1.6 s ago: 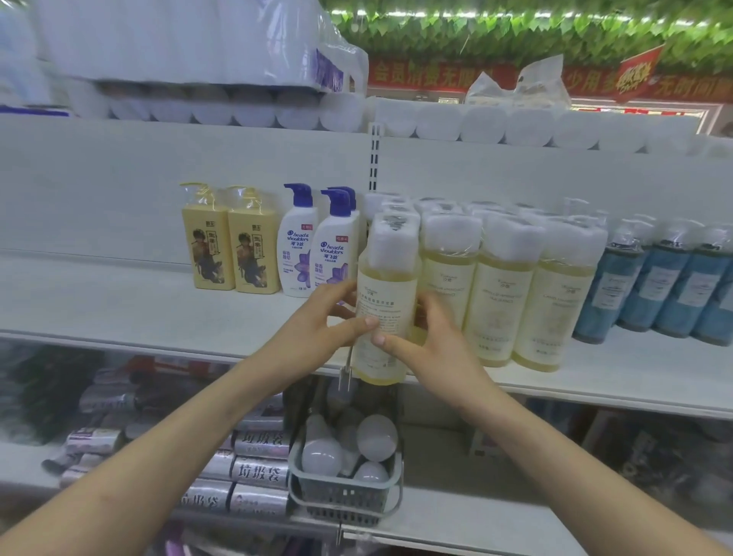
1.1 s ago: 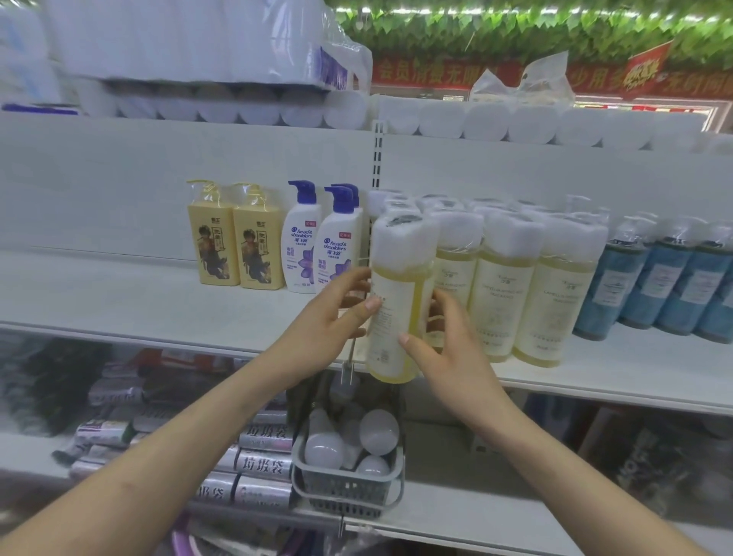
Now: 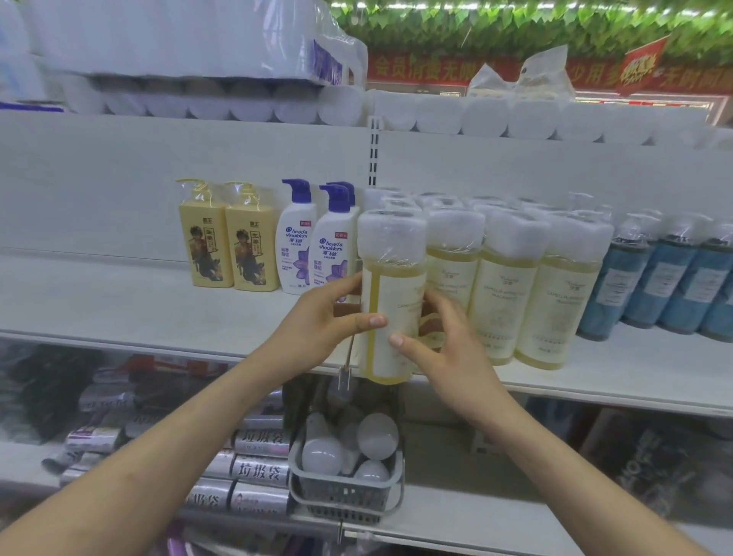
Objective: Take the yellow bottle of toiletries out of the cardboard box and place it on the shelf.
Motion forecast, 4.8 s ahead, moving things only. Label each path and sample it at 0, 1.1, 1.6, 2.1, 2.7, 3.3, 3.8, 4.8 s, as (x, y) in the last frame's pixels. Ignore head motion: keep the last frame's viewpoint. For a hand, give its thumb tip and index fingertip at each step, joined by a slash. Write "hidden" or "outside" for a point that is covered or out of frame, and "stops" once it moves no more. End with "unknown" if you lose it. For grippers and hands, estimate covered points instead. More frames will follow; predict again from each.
left hand: (382, 315)/(386, 277) (384, 322)/(376, 276) (373, 322)/(370, 275) (378, 328)/(365, 280) (355, 393)/(335, 349) outside/(470, 528) outside outside
right hand: (394, 333)/(413, 286) (391, 338)/(414, 299) (384, 339)/(409, 299) (389, 342)/(415, 300) (402, 395)/(437, 342) outside/(541, 526) outside outside

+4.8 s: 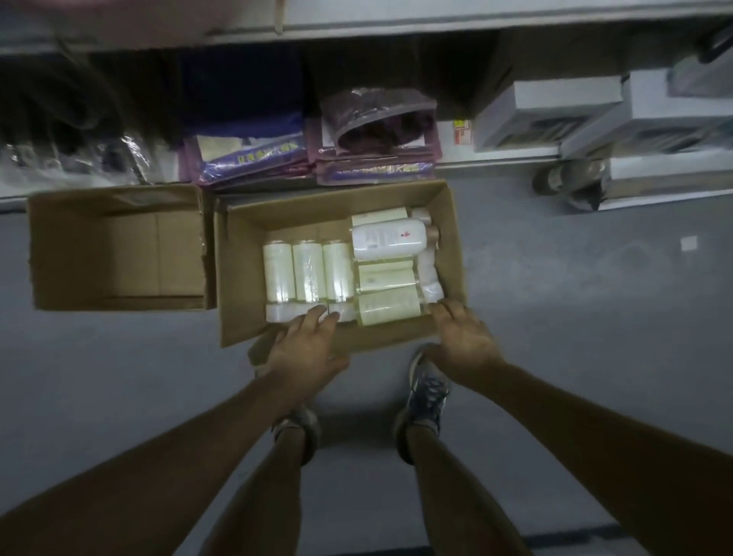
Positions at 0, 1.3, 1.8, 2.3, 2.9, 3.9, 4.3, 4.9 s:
yellow toiletry bottle with white cap: (397, 304) (386, 286) (337, 287) (289, 258) (250, 267) (237, 290) (235, 293) (190, 282)
yellow toiletry bottle with white cap: (339, 279) (339, 279) (339, 279) (339, 279) (336, 280) (337, 306) (349, 315) (340, 279)
left hand: (348, 354)/(335, 311) (376, 321)/(376, 294) (325, 330)/(327, 291) (309, 300)/(284, 274) (294, 299)/(264, 279) (292, 316)/(263, 294) (291, 312)/(260, 292) (277, 308)/(240, 281)
right hand: (420, 346)/(430, 302) (406, 302)/(410, 278) (405, 287)/(412, 270) (359, 302)/(361, 281) (325, 266)/(329, 244) (337, 317)/(340, 301) (336, 327)/(353, 305) (332, 307)/(347, 277)

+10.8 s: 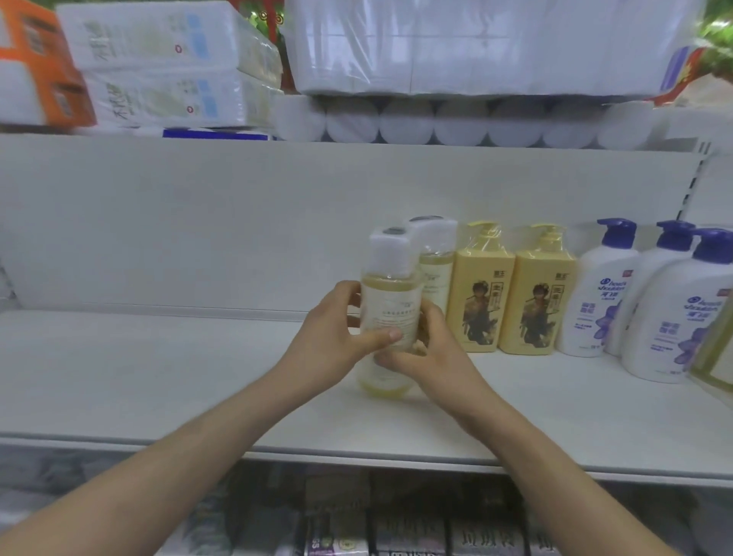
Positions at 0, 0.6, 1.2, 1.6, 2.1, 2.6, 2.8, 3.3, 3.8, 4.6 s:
yellow toiletry bottle with white cap: (389, 313) (388, 312) (376, 312) (358, 313) (357, 312) (354, 308) (360, 299) (364, 293) (374, 282) (392, 284)
left hand: (397, 332)/(376, 296) (375, 337)/(360, 302) (389, 332)/(364, 298) (362, 337)/(343, 295) (365, 336)/(344, 300) (355, 337)/(336, 290) (356, 330)/(349, 285) (373, 310)/(346, 250) (381, 306)/(358, 248) (416, 366)/(389, 300)
right hand: (378, 354)/(399, 301) (366, 352)/(392, 308) (368, 350)/(396, 315) (370, 362)/(390, 319) (355, 354)/(362, 317) (360, 349)/(369, 311) (364, 340)/(380, 307) (372, 340)/(385, 313) (387, 330)/(399, 326) (444, 367)/(459, 326)

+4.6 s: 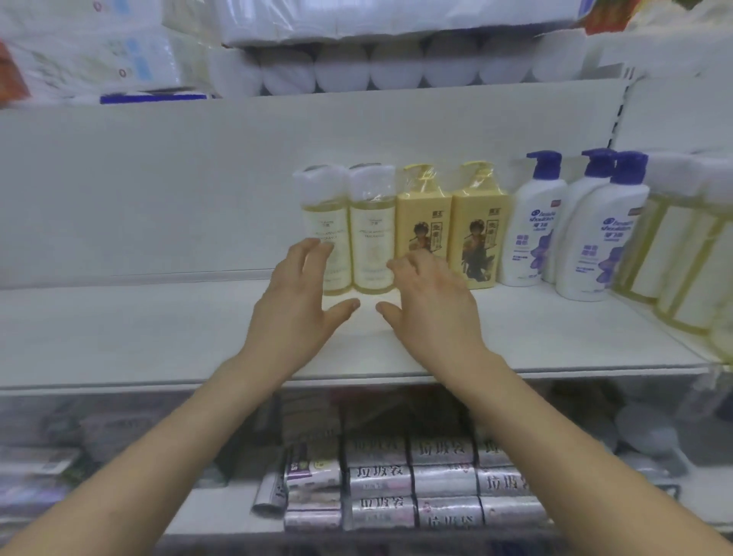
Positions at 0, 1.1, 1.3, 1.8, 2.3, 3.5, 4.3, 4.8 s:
left hand: (354, 301)/(327, 245) outside outside outside outside outside outside outside
right hand: (381, 301)/(394, 264) outside outside outside outside outside outside outside

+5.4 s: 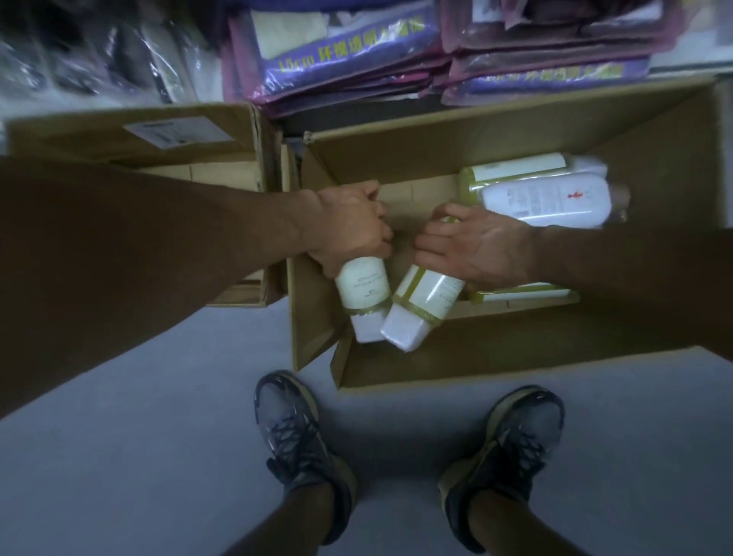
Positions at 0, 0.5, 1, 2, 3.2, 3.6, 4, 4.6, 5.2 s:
left hand: (343, 252)/(363, 239) (342, 265)/(288, 180) unknown
right hand: (457, 269)/(425, 251) (575, 333)/(597, 192) unknown

